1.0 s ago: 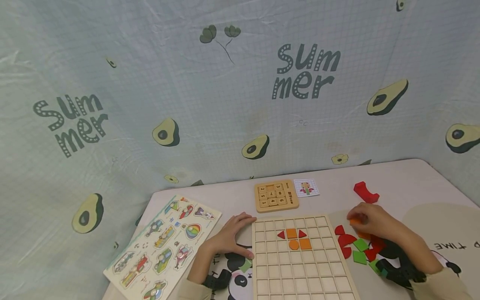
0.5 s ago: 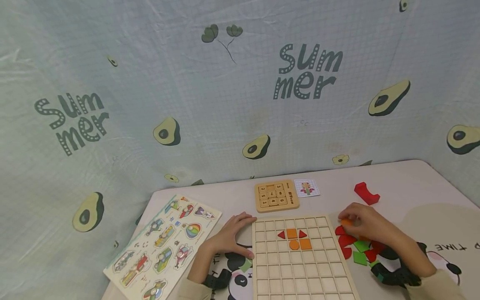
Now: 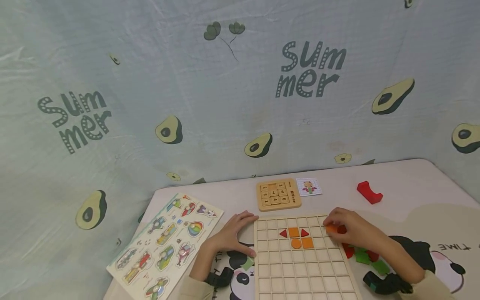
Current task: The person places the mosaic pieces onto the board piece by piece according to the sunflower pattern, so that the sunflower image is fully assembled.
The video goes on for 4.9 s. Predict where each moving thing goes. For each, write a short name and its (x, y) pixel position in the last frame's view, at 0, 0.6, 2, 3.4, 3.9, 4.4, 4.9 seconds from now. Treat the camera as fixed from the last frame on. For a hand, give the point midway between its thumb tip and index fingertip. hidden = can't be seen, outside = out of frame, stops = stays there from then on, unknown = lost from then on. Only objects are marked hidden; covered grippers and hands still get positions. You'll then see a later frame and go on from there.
orange square tile: (331, 229) (307, 240) (284, 244) stops
right hand: (322, 232) (300, 243) (280, 249) (279, 237) (282, 237) (301, 233) (325, 231)

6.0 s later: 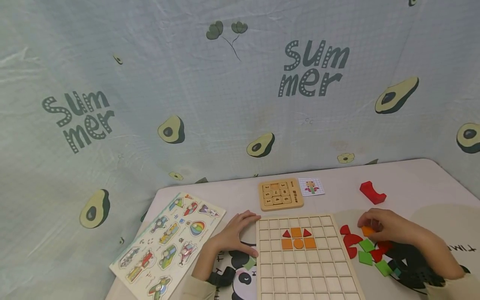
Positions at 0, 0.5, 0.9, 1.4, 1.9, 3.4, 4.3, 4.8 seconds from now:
orange square tile: (368, 231) (362, 228) (351, 228) (335, 237) (316, 251) (300, 256) stops
right hand: (358, 234) (352, 230) (343, 230) (324, 241) (308, 255) (296, 260) (324, 242) (345, 234)

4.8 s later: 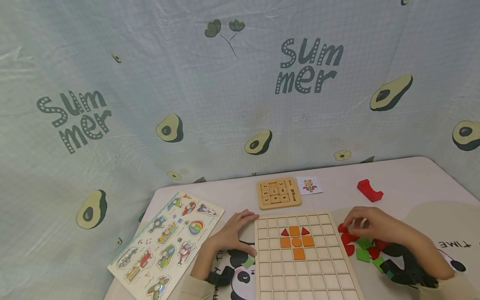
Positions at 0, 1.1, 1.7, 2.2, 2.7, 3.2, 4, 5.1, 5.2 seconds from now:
red triangle tile: hidden (377, 233) (371, 229) (372, 229) (365, 226) (351, 231) (329, 244) (314, 253) (313, 253)
right hand: (343, 231) (370, 234) (365, 231) (364, 231) (359, 229) (346, 234) (321, 247) (307, 257) (307, 257)

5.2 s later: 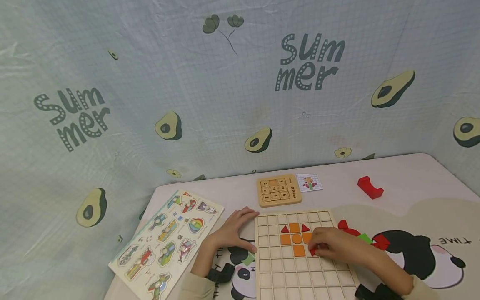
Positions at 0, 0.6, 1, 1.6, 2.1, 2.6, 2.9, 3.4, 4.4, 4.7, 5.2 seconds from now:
red triangle tile: (379, 240) (379, 240) (379, 240) (379, 240) (379, 240) (379, 240) (379, 240) (377, 236) (372, 232) (370, 229) (361, 226)
right hand: (307, 254) (305, 252) (305, 252) (320, 242) (340, 232) (364, 234) (371, 241) (366, 237) (365, 233) (363, 233) (355, 230)

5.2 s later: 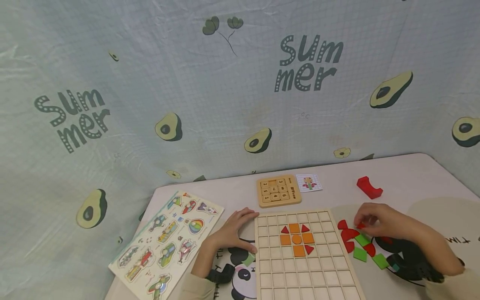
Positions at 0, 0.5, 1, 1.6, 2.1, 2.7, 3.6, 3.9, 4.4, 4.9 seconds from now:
red triangle tile: (361, 226) (339, 236) (319, 248) (298, 252) (289, 249) stops
right hand: (355, 229) (333, 241) (313, 253) (292, 257) (282, 256) (283, 255) (291, 250) (299, 251) (302, 253) (312, 247)

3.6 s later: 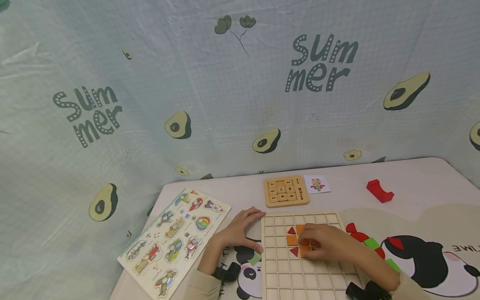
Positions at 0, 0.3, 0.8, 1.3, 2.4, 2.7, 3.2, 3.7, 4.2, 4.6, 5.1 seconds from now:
green square tile: (370, 258) (370, 258) (370, 258) (370, 258) (370, 258) (369, 257) (370, 255) (357, 253) (334, 260) (322, 266) (311, 268)
right hand: (297, 251) (306, 253) (308, 255) (319, 250) (358, 251) (362, 259) (362, 258) (347, 257) (326, 265) (313, 272) (304, 273)

